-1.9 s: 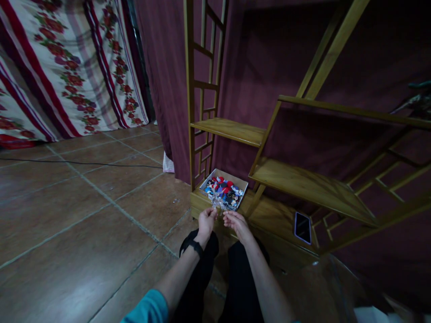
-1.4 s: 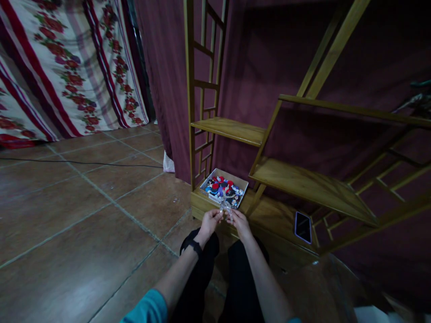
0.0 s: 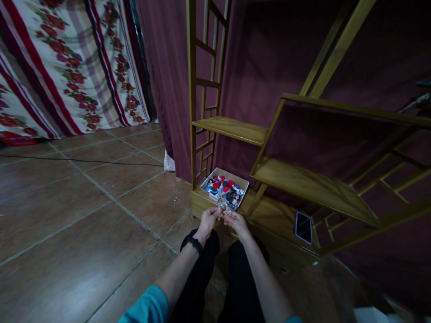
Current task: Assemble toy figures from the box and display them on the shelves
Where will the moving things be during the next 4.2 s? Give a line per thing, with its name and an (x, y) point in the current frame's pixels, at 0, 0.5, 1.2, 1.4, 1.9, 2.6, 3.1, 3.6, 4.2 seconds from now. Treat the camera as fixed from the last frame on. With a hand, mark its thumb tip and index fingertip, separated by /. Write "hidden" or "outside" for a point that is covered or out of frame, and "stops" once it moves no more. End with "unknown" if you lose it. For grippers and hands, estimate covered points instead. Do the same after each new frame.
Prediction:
right hand: (225, 216)/(224, 213) (225, 217)/(224, 213) (226, 216)/(225, 213) (226, 216)/(225, 213) (233, 210)/(230, 210) (231, 214)/(229, 210) (232, 212)/(228, 211) (236, 210)/(232, 210) (235, 210)/(231, 211)

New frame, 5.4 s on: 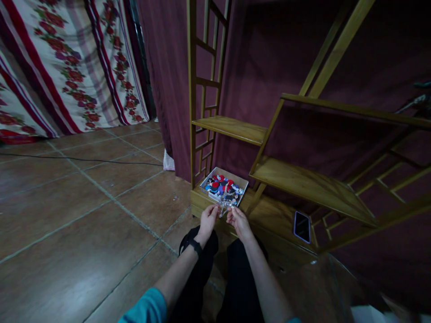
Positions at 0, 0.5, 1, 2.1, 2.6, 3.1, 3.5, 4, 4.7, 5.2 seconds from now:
left hand: (219, 207)/(221, 208) (218, 206)/(219, 211) (219, 207)/(219, 211) (221, 208)/(221, 213) (225, 213)/(226, 218) (225, 213)/(224, 213) (224, 210)/(221, 212) (224, 211)/(222, 211) (220, 210)/(220, 209) (221, 210)/(224, 209)

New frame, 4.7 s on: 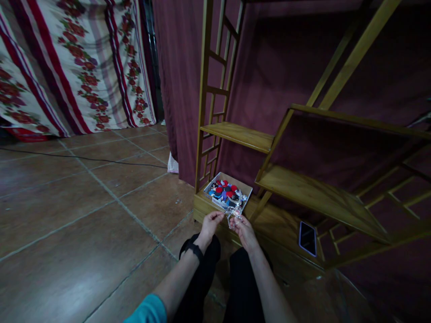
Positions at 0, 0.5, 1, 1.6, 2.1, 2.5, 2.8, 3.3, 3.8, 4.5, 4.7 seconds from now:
left hand: (225, 217)/(225, 215) (226, 217)/(228, 216) (225, 219)/(228, 217) (228, 221)/(228, 218) (227, 221)/(226, 216) (229, 226)/(227, 215) (228, 226)/(229, 214) (226, 222)/(231, 209) (226, 222)/(231, 210) (226, 223)/(231, 213) (225, 223)/(229, 218)

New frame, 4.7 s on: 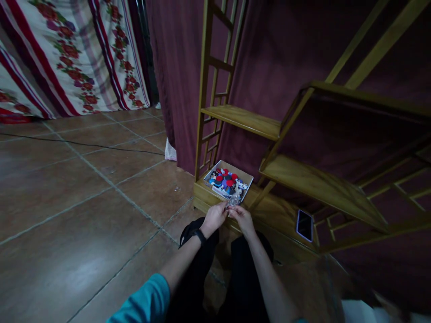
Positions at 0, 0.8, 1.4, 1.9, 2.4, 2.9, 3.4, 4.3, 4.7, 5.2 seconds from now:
left hand: (227, 211)/(231, 207) (231, 203)/(229, 207) (229, 200)/(228, 206) (230, 202)/(228, 204) (231, 206)/(231, 205) (229, 207)/(229, 203) stops
right hand: (231, 211)/(229, 209) (231, 207)/(228, 206) (245, 205)/(241, 202) (239, 206)/(236, 204) (241, 206)/(237, 203) (238, 208)/(235, 204) stops

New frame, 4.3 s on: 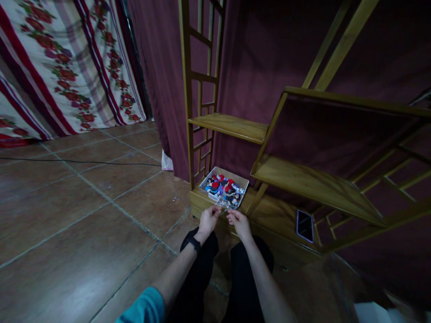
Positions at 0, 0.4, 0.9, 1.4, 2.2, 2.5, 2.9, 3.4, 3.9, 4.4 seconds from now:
right hand: (230, 215)/(228, 212) (231, 215)/(228, 212) (231, 215)/(228, 212) (233, 212)/(229, 214) (233, 212)/(229, 212) (231, 213)/(229, 210) (228, 215)/(226, 212) (224, 218)/(222, 221) (222, 220)/(219, 221) (228, 214)/(222, 219)

